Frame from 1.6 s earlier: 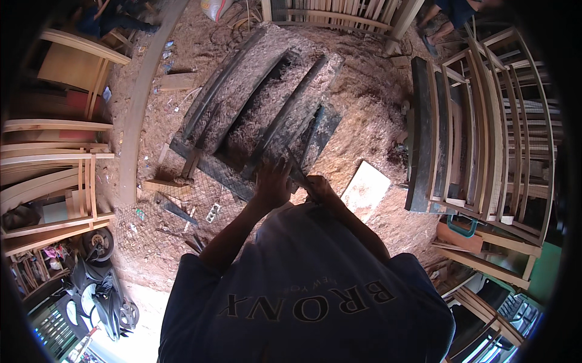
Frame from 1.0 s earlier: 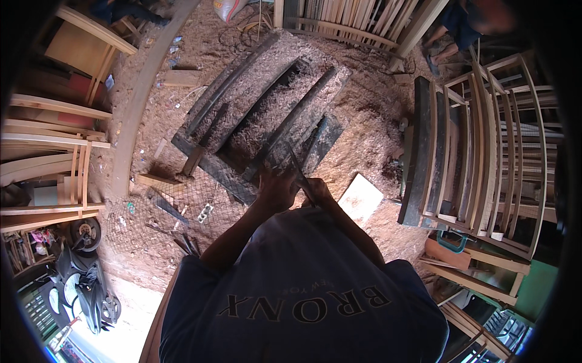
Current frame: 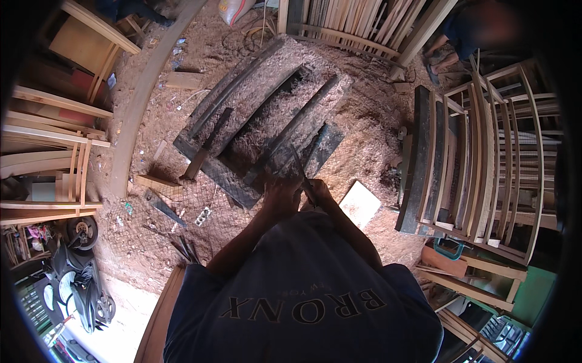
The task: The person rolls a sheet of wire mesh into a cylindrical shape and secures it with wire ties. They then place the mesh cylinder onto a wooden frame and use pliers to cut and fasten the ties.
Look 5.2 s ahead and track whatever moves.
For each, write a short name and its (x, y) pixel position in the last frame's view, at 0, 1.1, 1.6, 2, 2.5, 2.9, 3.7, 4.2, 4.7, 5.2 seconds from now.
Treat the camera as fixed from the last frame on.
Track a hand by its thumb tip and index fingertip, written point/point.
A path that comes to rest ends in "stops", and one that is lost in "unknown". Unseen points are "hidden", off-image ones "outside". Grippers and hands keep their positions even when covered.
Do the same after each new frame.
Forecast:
black-handled scissors: (304, 178) (301, 172) (301, 172) (298, 170) (298, 172) (298, 169) (299, 171) (300, 171) (296, 164) (346, 171)
wire mesh sheet: (206, 209) (206, 208) (205, 208) (204, 208) (204, 209) (203, 210) (203, 210) (203, 210) (202, 208) (162, 204)
left hand: (302, 194)/(301, 178) (294, 200)/(299, 182) (292, 201)/(298, 181) (292, 202)/(297, 186) (288, 214)/(296, 196) (291, 212)/(298, 195) (297, 212)/(300, 197) (296, 212)/(299, 197) (293, 211)/(295, 193) (160, 154)/(150, 128)
right hand: (298, 183)/(303, 190) (298, 176)/(301, 186) (298, 173)/(300, 185) (294, 182)/(297, 183) (294, 178)/(300, 186) (291, 177)/(295, 182) (294, 173)/(300, 184) (294, 175)/(301, 183) (293, 172)/(296, 172) (338, 172)/(334, 178)

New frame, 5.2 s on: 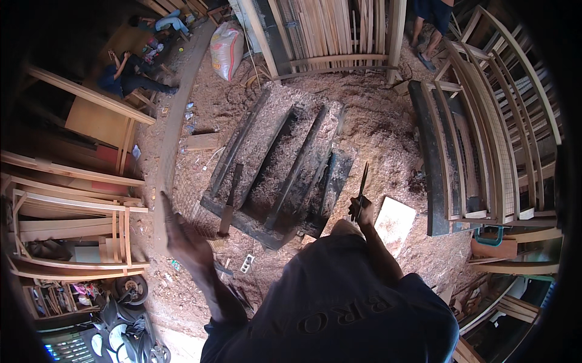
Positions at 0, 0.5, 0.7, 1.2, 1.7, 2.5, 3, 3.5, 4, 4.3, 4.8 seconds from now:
black-handled scissors: (360, 193) (367, 225) (371, 242) (375, 222) (358, 212) (420, 208) (375, 263) (423, 233) (427, 220) (444, 229) (443, 227)
wire mesh sheet: (186, 254) (116, 148) (174, 129) hidden hidden (373, 184) (351, 251) (390, 241) (444, 229) (453, 233) (429, 268)
left hand: (178, 218)/(167, 200) (90, 60)/(92, 51) (176, 50)/(170, 46) (228, 89)/(216, 79) (286, 191)/(279, 177) (355, 184)/(348, 171) (320, 266)/(320, 265) (359, 229)/(357, 220) (426, 222)/(421, 211) (430, 233)/(430, 226) (403, 262)/(398, 266)
right hand: (353, 197)/(351, 203) (367, 229)/(371, 231) (370, 249)/(374, 249) (375, 223)/(378, 224) (367, 212)/(366, 211) (412, 213)/(414, 215) (370, 273)/(372, 276) (426, 249)/(431, 242) (431, 232)/(435, 220) (469, 241)/(454, 236) (457, 258)/(451, 260)

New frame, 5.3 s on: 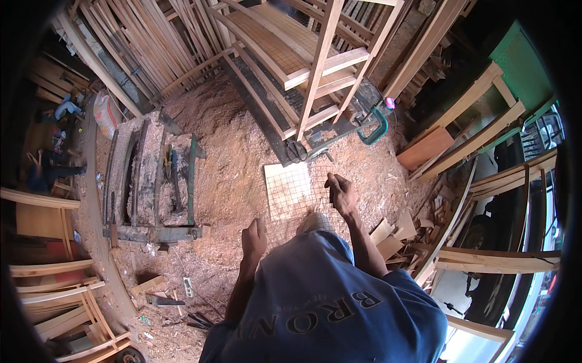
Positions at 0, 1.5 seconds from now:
wire mesh sheet: (296, 201) (342, 35)
left hand: (260, 219)/(261, 227) (357, 4)/outside
right hand: (330, 173)/(326, 188) (348, 72)/(340, 80)

